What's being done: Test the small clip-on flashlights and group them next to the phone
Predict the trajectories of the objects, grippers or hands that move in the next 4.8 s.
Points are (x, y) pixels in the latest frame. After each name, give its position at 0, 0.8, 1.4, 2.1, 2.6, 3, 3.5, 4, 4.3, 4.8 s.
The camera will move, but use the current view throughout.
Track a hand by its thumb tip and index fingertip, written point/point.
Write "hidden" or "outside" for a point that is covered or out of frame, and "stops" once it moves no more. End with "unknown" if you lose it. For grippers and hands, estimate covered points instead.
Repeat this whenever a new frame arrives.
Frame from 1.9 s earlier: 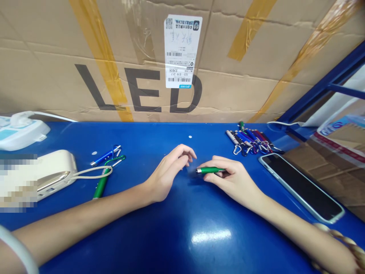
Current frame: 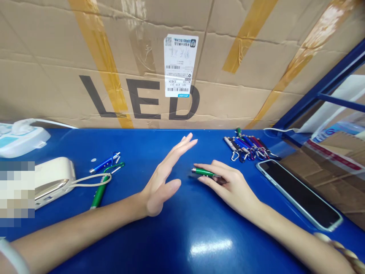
green clip-on flashlight: (205, 173) (202, 178) (205, 180) (224, 145) (232, 145) stops
blue clip-on flashlight: (104, 165) (104, 165) (104, 165) (104, 165) (104, 165) (104, 165) (104, 165) (176, 170) (178, 167) (187, 174)
green clip-on flashlight: (100, 191) (100, 191) (100, 191) (100, 191) (100, 191) (145, 161) (164, 167) (164, 172) (153, 161) (143, 152)
left hand: (185, 180)/(197, 145) (187, 181)/(193, 141) (192, 188)/(198, 144) (191, 177)/(188, 155) (106, 168)/(116, 168) (135, 161)/(144, 162) (172, 166)/(176, 155) (163, 164)/(173, 164) (153, 152)/(165, 154) (182, 172)/(181, 171)
right hand: (199, 177)/(192, 167) (199, 182)/(191, 176) (201, 184)/(192, 174) (228, 154)/(225, 152) (219, 158)/(215, 153) (216, 161)/(210, 158) (206, 169)/(199, 163) (192, 206)/(177, 184) (197, 187)/(189, 181) (200, 180)/(193, 175)

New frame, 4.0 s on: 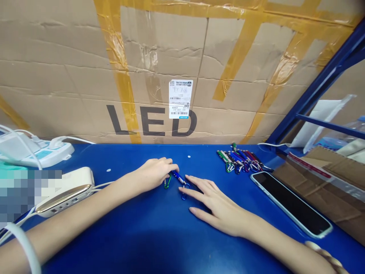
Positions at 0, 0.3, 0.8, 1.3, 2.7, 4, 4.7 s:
blue clip-on flashlight: (179, 178) (180, 176) (188, 183) (196, 181) (200, 186) (200, 193) (201, 192)
green clip-on flashlight: (168, 180) (159, 170) (151, 162) stops
left hand: (168, 172)/(176, 173) (159, 163)/(169, 165) (183, 180)/(183, 180) (190, 179)/(191, 180) (194, 186)/(205, 172) (180, 164)/(199, 164) (182, 165)/(201, 165)
right hand: (192, 208)/(180, 189) (196, 193)/(189, 188) (199, 187)/(193, 183) (198, 185)/(190, 180) (195, 191)/(189, 180) (194, 197)/(189, 190) (195, 198)/(192, 189)

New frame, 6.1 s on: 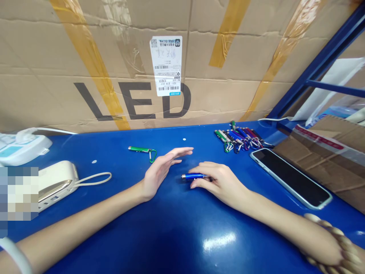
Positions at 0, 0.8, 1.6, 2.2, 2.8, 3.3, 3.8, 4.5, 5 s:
right hand: (187, 183)/(184, 180) (190, 177)/(187, 174) (189, 178)/(186, 174) (190, 176)/(184, 174) (189, 178)/(187, 174) (189, 178)/(188, 175) (188, 179)/(188, 177) (187, 184)/(186, 180) (189, 179)/(184, 177)

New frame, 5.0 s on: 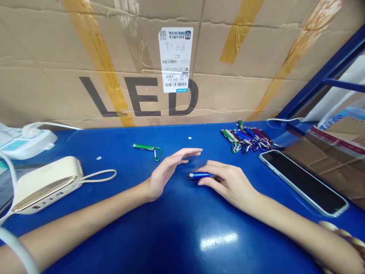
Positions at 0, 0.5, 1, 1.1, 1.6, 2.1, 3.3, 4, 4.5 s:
blue clip-on flashlight: (202, 175) (204, 175) (205, 148) (208, 143) (225, 133) stops
green clip-on flashlight: (145, 147) (145, 147) (145, 147) (145, 147) (143, 147) (204, 163) (203, 171) stops
left hand: (183, 153)/(203, 151) (184, 154)/(204, 151) (186, 155)/(202, 153) (191, 162)/(202, 161) (152, 152)/(155, 146) (195, 179)/(205, 178) (195, 167)/(191, 173) (197, 170)/(194, 176) (199, 172)/(194, 174)
right hand: (196, 180)/(190, 177) (195, 182)/(193, 175) (206, 161)/(205, 155) (209, 157)/(209, 147) (217, 148)/(220, 139) (205, 163)/(198, 158) (200, 173)/(191, 170) (198, 176)/(192, 171) (197, 178)/(192, 176)

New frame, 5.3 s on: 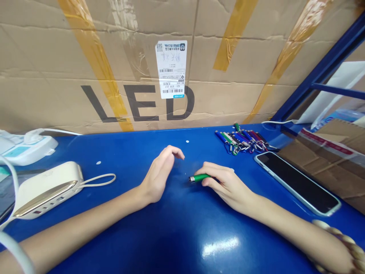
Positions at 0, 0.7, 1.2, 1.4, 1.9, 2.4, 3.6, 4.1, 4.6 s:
left hand: (175, 153)/(185, 161) (166, 144)/(188, 150) (172, 145)/(193, 158) (172, 147)/(193, 160) (173, 148)/(194, 159) stops
right hand: (198, 179)/(193, 182) (196, 184)/(196, 189) (195, 178)/(192, 180) (195, 178)/(193, 180) (194, 178)/(194, 181) (194, 182)/(191, 183) (193, 188)/(192, 185) (193, 186)/(191, 182) (195, 184)/(191, 181)

